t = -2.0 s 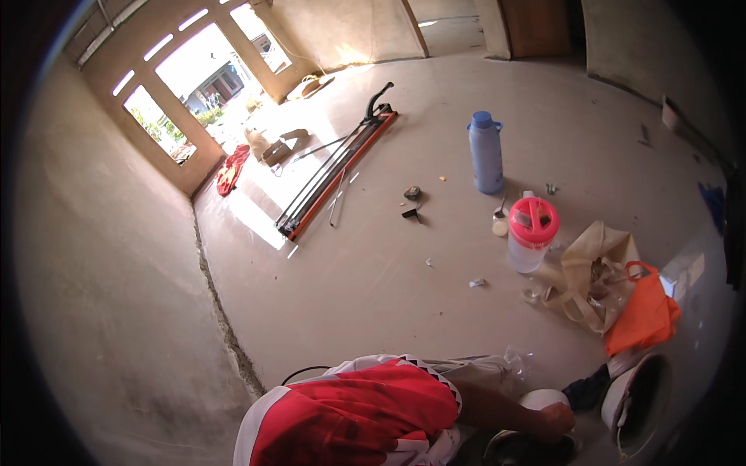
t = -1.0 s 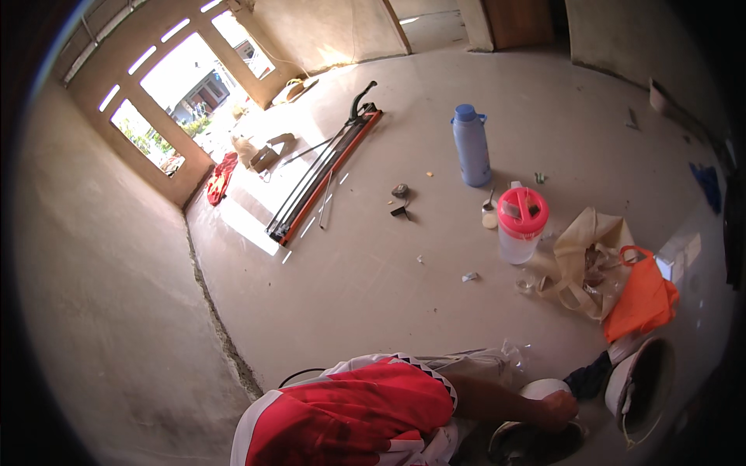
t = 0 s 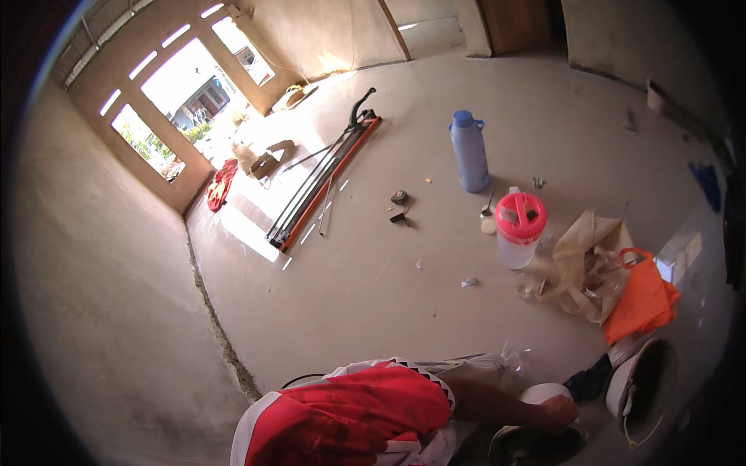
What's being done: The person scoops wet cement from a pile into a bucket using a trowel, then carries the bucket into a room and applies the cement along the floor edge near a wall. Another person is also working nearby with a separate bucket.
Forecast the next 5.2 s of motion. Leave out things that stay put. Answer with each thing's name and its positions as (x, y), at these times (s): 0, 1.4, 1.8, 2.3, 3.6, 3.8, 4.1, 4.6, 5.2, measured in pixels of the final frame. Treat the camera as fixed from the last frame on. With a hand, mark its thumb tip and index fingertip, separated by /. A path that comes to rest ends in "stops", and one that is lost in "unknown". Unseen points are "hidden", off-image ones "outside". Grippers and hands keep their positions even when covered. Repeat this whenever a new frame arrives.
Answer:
white cement bucket with yellow handle: (536, 433) (537, 417) (535, 406) (530, 442) (553, 465) (555, 461) stops
trowel with wooden handle: hidden (513, 465) outside outside outside hidden hidden outside outside
left hand: (559, 426)/(561, 421) (559, 389)/(551, 377) (547, 375)/(542, 370) (536, 424)/(543, 412) (576, 445)/(570, 440) (578, 442)/(570, 436) stops
right hand: (509, 463)/(519, 460) outside outside outside outside unknown

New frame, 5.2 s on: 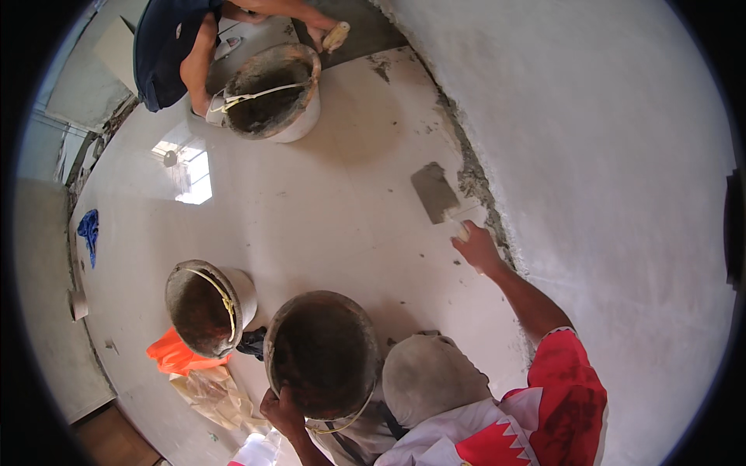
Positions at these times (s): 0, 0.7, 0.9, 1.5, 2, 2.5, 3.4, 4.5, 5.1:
trowel with wooden handle: (446, 211) (417, 158) (392, 233) (340, 336) (351, 321) (418, 164) (422, 91) (441, 131) (450, 126)
left hand: (285, 387)/(290, 390) (286, 384)/(287, 388) (289, 384)/(288, 382) (300, 372)/(284, 369) (293, 377)/(286, 374) (284, 382)/(289, 386) (283, 384)/(290, 393) stops
right hand: (452, 240)/(462, 227) (428, 171)/(430, 177) (414, 263)/(415, 253) (363, 345)/(367, 339) (388, 335)/(388, 322) (417, 165)/(414, 169) (413, 104)/(423, 98) (431, 159)/(443, 142) (442, 150)/(453, 134)

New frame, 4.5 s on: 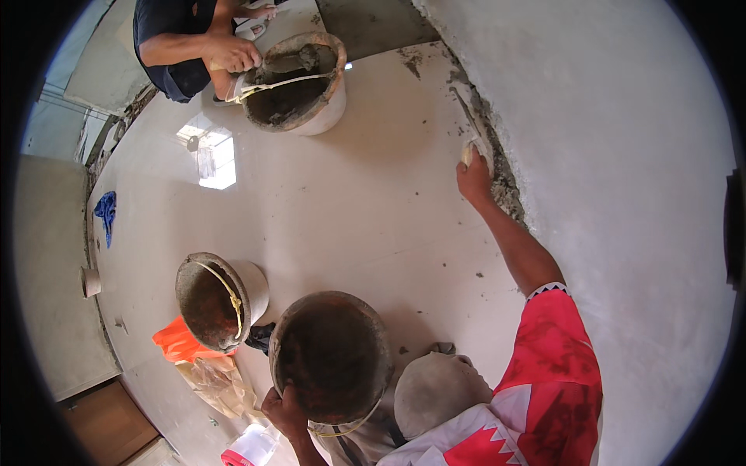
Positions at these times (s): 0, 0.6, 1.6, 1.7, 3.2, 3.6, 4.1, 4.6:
trowel with wooden handle: (473, 133) (482, 128) (484, 137) (481, 134) (478, 120) (481, 139) (376, 311) (351, 347)
left hand: (287, 385)/(294, 392) (289, 384)/(297, 393) (288, 385)/(296, 392) (288, 386)/(296, 392) (288, 384)/(296, 391) (285, 385)/(292, 391) (295, 379)/(295, 380) (304, 372)/(294, 366)
right hand: (461, 163)/(475, 145) (472, 153)/(485, 137) (470, 160)/(486, 145) (468, 160)/(484, 145) (460, 141)/(478, 129) (464, 161)/(483, 147) (418, 336)/(400, 314) (382, 362)/(382, 355)

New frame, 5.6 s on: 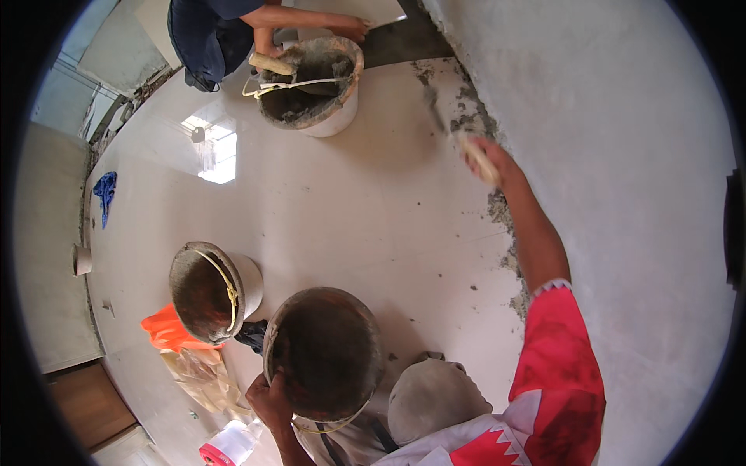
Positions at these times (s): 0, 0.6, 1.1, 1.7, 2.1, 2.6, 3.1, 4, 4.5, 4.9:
trowel with wooden handle: (453, 135) (458, 94) (466, 114) (476, 126) (386, 305) (354, 341) (352, 356) (441, 263) (477, 187) (486, 154)
left hand: (278, 373)/(282, 379) (276, 374)/(281, 382) (280, 376)/(285, 381) (275, 370)/(273, 385) (279, 364)/(273, 373) (288, 357)/(280, 366) (291, 354)/(283, 364) (284, 361)/(277, 371) (283, 365)/(277, 373) (289, 369)/(283, 371)
right hand: (469, 136)/(460, 144) (444, 110)/(456, 104) (451, 131)/(466, 119) (462, 146)/(477, 136) (414, 342)/(406, 320) (369, 360)/(374, 353) (374, 371)/(370, 363) (465, 270)/(452, 277) (466, 210)/(476, 199) (476, 175)/(487, 161)

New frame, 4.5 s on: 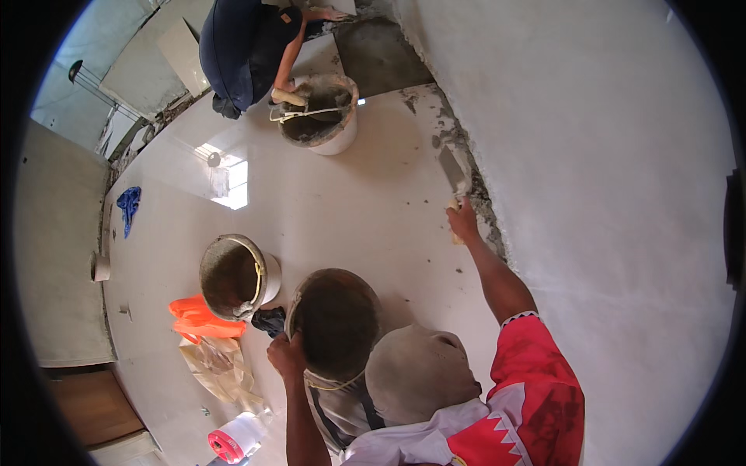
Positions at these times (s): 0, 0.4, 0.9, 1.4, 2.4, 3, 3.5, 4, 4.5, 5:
trowel with wooden handle: (456, 188) (464, 161) (451, 158) (461, 157) (468, 216) (473, 227) (490, 246) (500, 273) (509, 286) (377, 296)
right hand: (448, 207)/(457, 198) (457, 179)/(466, 167) (441, 176)/(454, 165) (445, 175)/(459, 164) (455, 229)/(468, 221) (463, 242)/(477, 233) (474, 263)/(488, 254) (484, 287)/(498, 279) (493, 309)/(506, 300) (415, 320)/(406, 301)

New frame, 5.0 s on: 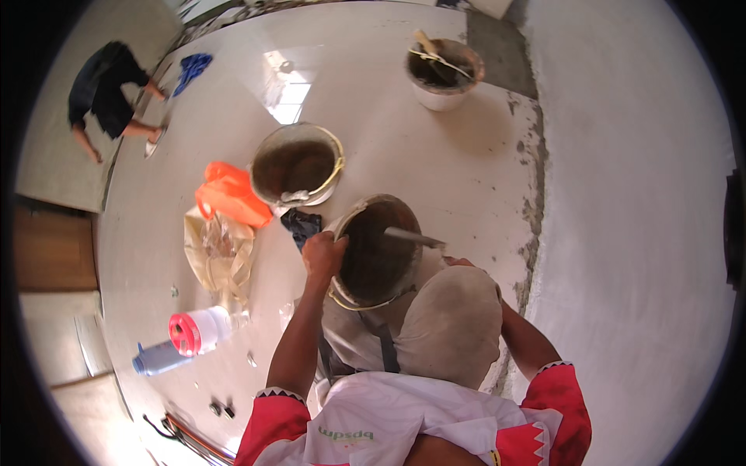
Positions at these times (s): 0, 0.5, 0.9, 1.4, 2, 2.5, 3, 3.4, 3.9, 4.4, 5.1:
trowel with wooden handle: (429, 242) (403, 248) (400, 223) (389, 271) (381, 262) (398, 262) (413, 242) (397, 252) (473, 249) (522, 205) (515, 287)
right hand: (452, 278)/(451, 258) (409, 262)/(409, 251) (409, 243)/(412, 237) (398, 281)/(405, 282) (395, 258)/(385, 270) (421, 265)/(414, 272) (430, 272)/(428, 265) (413, 275)/(414, 267) (456, 270)/(461, 265) (507, 205)/(511, 209) (500, 291)/(509, 291)

